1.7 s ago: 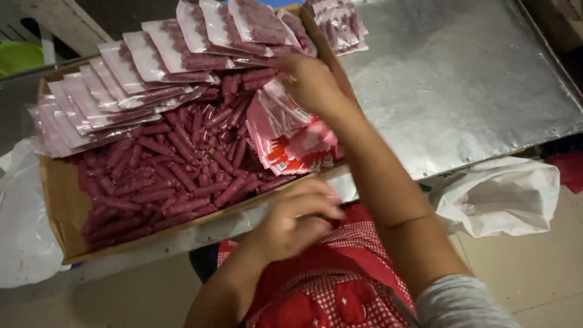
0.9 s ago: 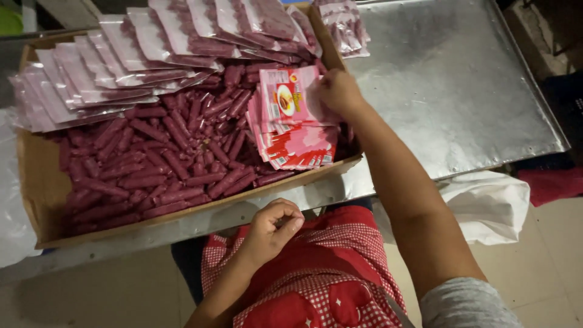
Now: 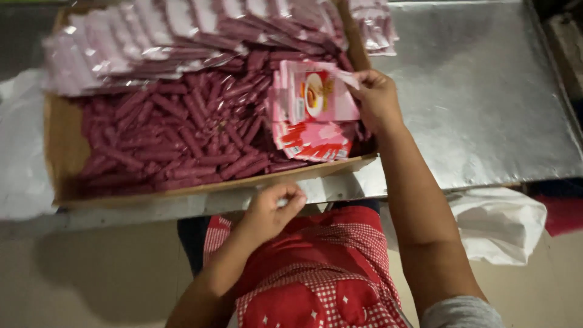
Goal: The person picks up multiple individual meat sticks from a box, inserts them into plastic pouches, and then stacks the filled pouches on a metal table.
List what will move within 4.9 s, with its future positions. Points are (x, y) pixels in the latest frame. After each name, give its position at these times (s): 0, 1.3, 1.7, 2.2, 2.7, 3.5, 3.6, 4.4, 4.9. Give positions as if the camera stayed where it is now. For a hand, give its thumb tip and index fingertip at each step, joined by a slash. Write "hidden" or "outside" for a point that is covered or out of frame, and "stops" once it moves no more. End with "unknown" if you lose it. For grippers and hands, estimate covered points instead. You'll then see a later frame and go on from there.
pink printed plastic pouch: (323, 94) (315, 110) (311, 116) (310, 117) (313, 109) (243, 105) (244, 109) stops
handful of red meat sticks: hidden (224, 134) (253, 159) (263, 155) (233, 120) (227, 122) (231, 120) (233, 102) (254, 117)
left hand: (304, 198)/(302, 196) (223, 147)/(231, 126) (245, 176)/(253, 147) (246, 165)/(254, 159) (229, 145)/(234, 123) (228, 147)/(225, 125) (232, 149)/(229, 126) (235, 110)/(228, 94) (223, 148)/(216, 127)
right hand: (346, 80)/(351, 79) (346, 93)/(343, 86) (337, 93)/(336, 89) (336, 95)/(335, 90) (335, 83)/(330, 81) (236, 84)/(228, 74) (233, 87)/(228, 79) (242, 78)/(236, 77) (252, 74)/(249, 77)

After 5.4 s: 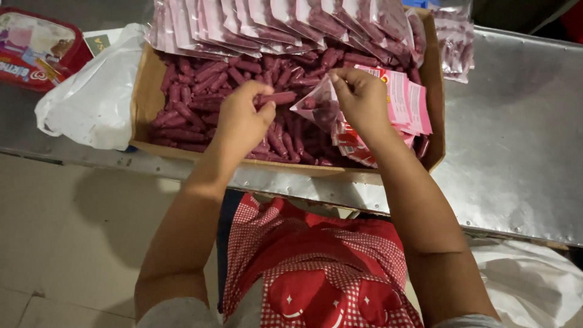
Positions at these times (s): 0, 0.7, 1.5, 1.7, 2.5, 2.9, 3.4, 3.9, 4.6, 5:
pink printed plastic pouch: (318, 105) (316, 115) (338, 79) (340, 77) (335, 84) (338, 79) (345, 69) (341, 73) outside (402, 27)
handful of red meat sticks: (321, 113) (317, 127) (340, 84) (344, 82) (335, 90) (341, 84) (348, 74) (340, 78) outside (403, 30)
left hand: (275, 112)/(273, 98) (313, 116)/(321, 106) (321, 82)/(333, 57) (328, 83)/(337, 63) (314, 82)/(319, 64) (312, 76)/(309, 61) (330, 72)/(311, 47) (320, 44)/(305, 37) outside (388, 5)/outside
right hand: (336, 76)/(330, 72) (335, 89)/(331, 66) (344, 84)/(337, 72) (345, 86)/(342, 66) (338, 83)/(335, 79) (344, 81)/(343, 74) (345, 77)/(349, 60) (367, 64)/(343, 53) (359, 73)/(335, 72) (347, 77)/(332, 81)

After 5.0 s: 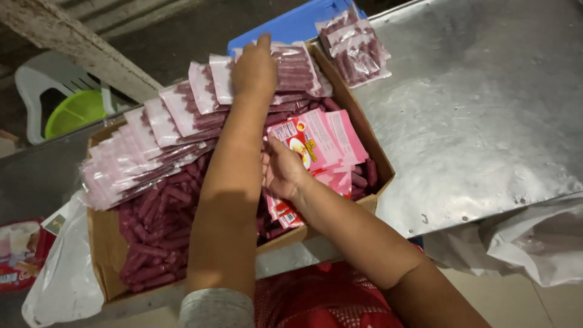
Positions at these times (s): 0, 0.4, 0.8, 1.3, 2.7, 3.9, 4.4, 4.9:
pink printed plastic pouch: (291, 68) (283, 68) (281, 75) stops
pink printed plastic pouch: (307, 142) (307, 142) (303, 139) (300, 140) (346, 118) (289, 123) (266, 166) (268, 165)
left hand: (267, 60)/(267, 37) (267, 85)/(265, 76) (279, 148)/(266, 144) (280, 156)/(270, 144) (267, 140)/(266, 132) (274, 137)/(270, 120) (253, 167)/(248, 133) (226, 186)/(215, 166)
right hand: (269, 135)/(255, 149) (263, 138)/(262, 141) (320, 116)/(323, 111) (327, 141)/(329, 132) (349, 92)/(353, 91) (270, 137)/(263, 135) stops

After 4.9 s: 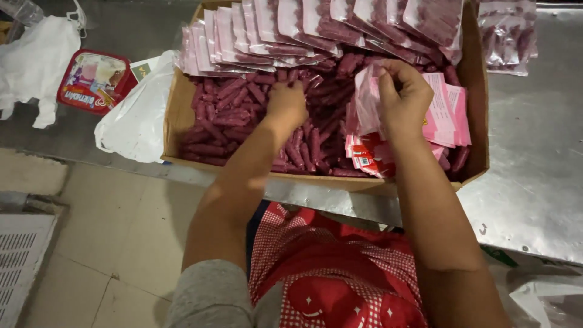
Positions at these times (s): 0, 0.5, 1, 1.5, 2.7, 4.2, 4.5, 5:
pink printed plastic pouch: (368, 100) (367, 101) (366, 100) (358, 101) (321, 110) (321, 127) (317, 115) (309, 84)
handful of red meat sticks: hidden hidden (308, 84) (307, 100) (295, 128) (318, 118) (318, 122) (311, 91)
left hand: (300, 110)/(297, 88) (312, 105)/(308, 79) (316, 108)/(320, 85) (305, 114)/(307, 92) (308, 122)/(305, 96) (302, 62)/(302, 36) (311, 116)/(313, 102) (292, 90)/(302, 65)
right hand: (383, 72)/(377, 67) (380, 74)/(377, 65) (384, 72)/(380, 65) (370, 77)/(367, 69) (316, 88)/(313, 85) (314, 87)/(313, 96) (313, 87)/(310, 86) (329, 68)/(334, 46)

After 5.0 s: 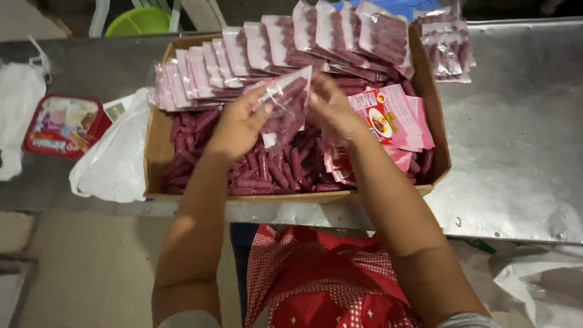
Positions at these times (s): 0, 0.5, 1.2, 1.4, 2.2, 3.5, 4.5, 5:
pink printed plastic pouch: (285, 108) (303, 90) (305, 85) (306, 85) (426, 14) (405, 50) stops
pink printed plastic pouch: (384, 116) (384, 116) (384, 116) (384, 116) (384, 116) (396, 89) (266, 117) (288, 100)
handful of red meat sticks: (287, 113) (306, 95) (309, 91) (310, 90) (432, 19) (420, 41) hidden hidden
left hand: (270, 114)/(276, 90) (287, 80)/(288, 46) (277, 98)/(270, 95) (285, 82)/(258, 51) outside (383, 82)/(382, 70) (246, 89)/(261, 68) (281, 99)/(280, 101)
right hand: (301, 92)/(303, 72) (305, 94)/(303, 83) (321, 78)/(311, 76) (327, 72)/(310, 70) (354, 84)/(334, 87) (311, 99)/(308, 100) (284, 114)/(286, 112) (296, 90)/(289, 99)

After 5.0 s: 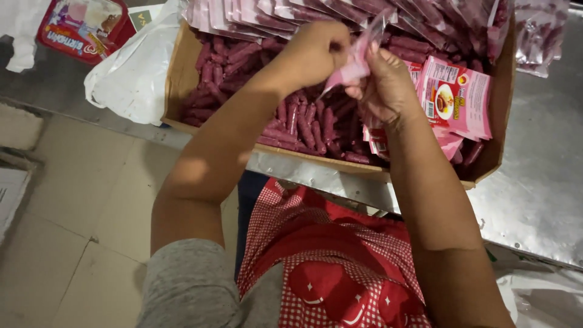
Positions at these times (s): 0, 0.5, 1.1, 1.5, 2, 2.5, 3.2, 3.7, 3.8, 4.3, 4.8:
pink printed plastic pouch: (358, 56) (344, 56) (354, 50) (355, 58) (352, 61) (332, 78) (331, 83) (335, 89) (333, 87) (327, 88) (348, 51)
handful of red meat sticks: hidden hidden hidden hidden (307, 105) (289, 106) (318, 85) (334, 87) (331, 84) (323, 94) (346, 57)
left hand: (342, 55)/(342, 56) (241, 108)/(270, 96) (277, 94)/(262, 85) (289, 95)/(266, 53) (301, 121)/(303, 98) (292, 100)/(301, 81) (326, 93)/(320, 65) (322, 90)/(328, 65) (323, 90)/(323, 65) (309, 74)/(323, 61) (353, 8)/(357, 12)
right hand: (366, 48)/(354, 56) (368, 50)/(372, 49) (380, 42)/(378, 41) (376, 48)/(372, 40) (368, 53)/(364, 42) (346, 73)/(334, 56) (337, 63)/(327, 60) (343, 57)/(334, 62) (342, 61)/(332, 62) (336, 68)/(328, 58) (377, 54)/(338, 29)

